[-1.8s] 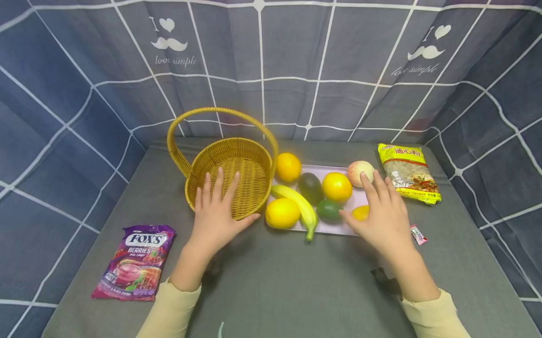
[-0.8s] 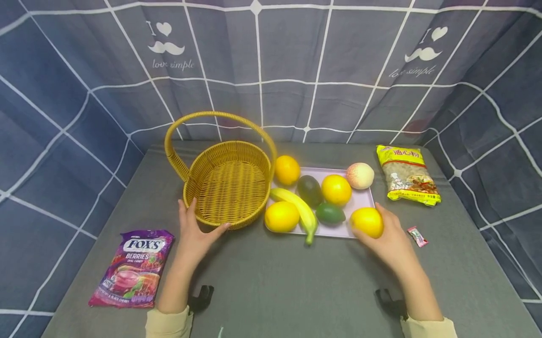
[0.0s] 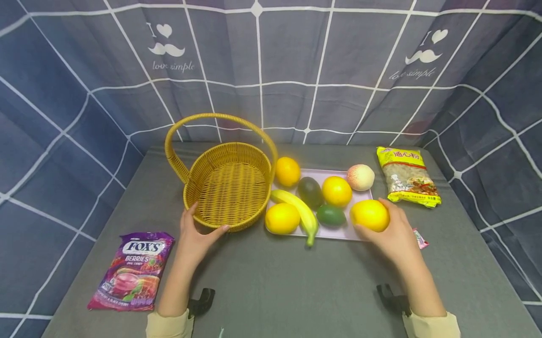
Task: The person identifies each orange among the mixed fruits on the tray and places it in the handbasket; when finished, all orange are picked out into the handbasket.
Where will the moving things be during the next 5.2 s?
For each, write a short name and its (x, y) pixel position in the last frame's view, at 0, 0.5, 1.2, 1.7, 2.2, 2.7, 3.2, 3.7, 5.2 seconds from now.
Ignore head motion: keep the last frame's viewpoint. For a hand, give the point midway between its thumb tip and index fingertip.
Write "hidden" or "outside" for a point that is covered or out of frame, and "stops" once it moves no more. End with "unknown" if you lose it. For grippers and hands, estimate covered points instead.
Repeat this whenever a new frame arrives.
orange: (369, 216) (344, 196) (268, 194) (239, 192) (227, 195) (224, 209) stops
right hand: (371, 213) (343, 194) (264, 193) (233, 190) (222, 194) (219, 197) (226, 192) (260, 186) (340, 187)

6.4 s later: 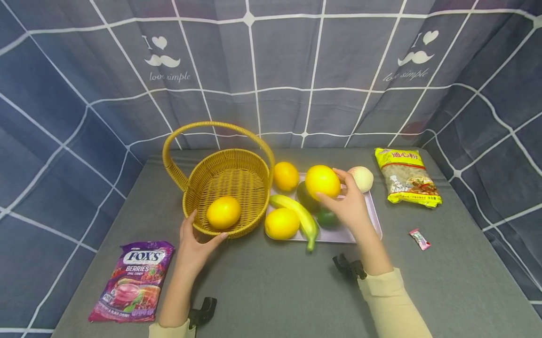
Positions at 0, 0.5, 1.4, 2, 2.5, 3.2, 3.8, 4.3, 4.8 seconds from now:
orange: (323, 183) (291, 188) (238, 181) (231, 180) stops
right hand: (324, 182) (291, 189) (236, 180) (228, 177) (227, 179) (231, 172) (240, 180) (265, 200) (278, 215)

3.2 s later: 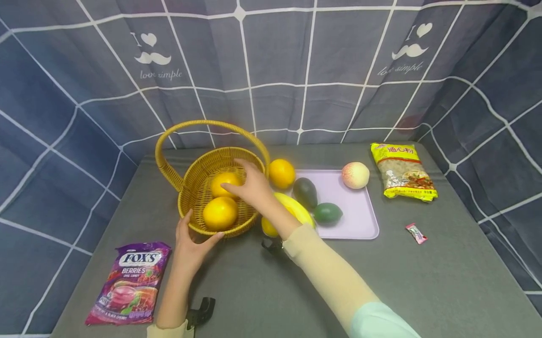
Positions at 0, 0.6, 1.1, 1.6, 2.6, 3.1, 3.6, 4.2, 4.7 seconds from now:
orange: (271, 226) (271, 226) (271, 226) (278, 223) (272, 222) (272, 222) (277, 216) (259, 204) (243, 200)
right hand: (225, 171) (235, 179) (261, 198) (274, 213) (270, 222) (270, 223) (276, 217) (257, 205) (240, 200)

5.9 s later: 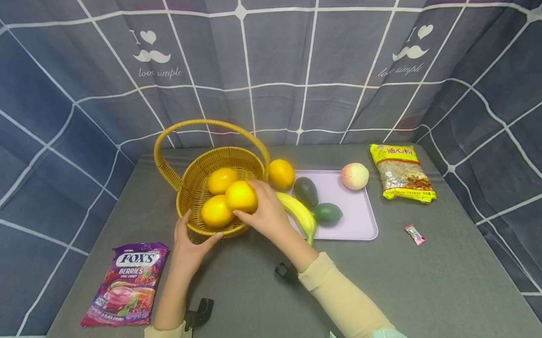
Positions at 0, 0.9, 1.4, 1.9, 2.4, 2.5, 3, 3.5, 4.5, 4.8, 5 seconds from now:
orange: (241, 197) (246, 186) stops
orange: (281, 174) (281, 174) (281, 174) (281, 174) (281, 172) (280, 171) (279, 171) (279, 170) (286, 152) (275, 163) (261, 175)
right hand: (238, 198) (243, 196) (254, 191) (277, 168) (277, 164) (276, 165) (274, 171) (276, 170) (286, 149) (274, 159) (260, 172)

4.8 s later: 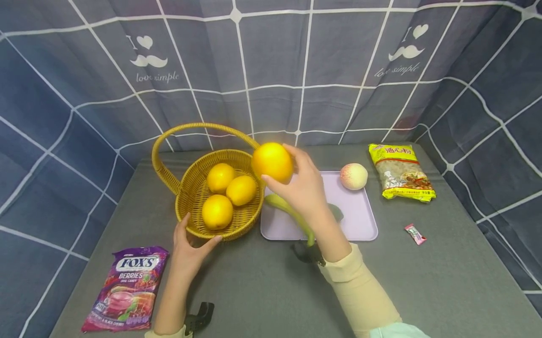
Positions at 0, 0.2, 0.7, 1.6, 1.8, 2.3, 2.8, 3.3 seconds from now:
orange: (272, 164) (258, 177) (241, 194) (238, 199) stops
right hand: (271, 161) (257, 174) (238, 192) (234, 201) stops

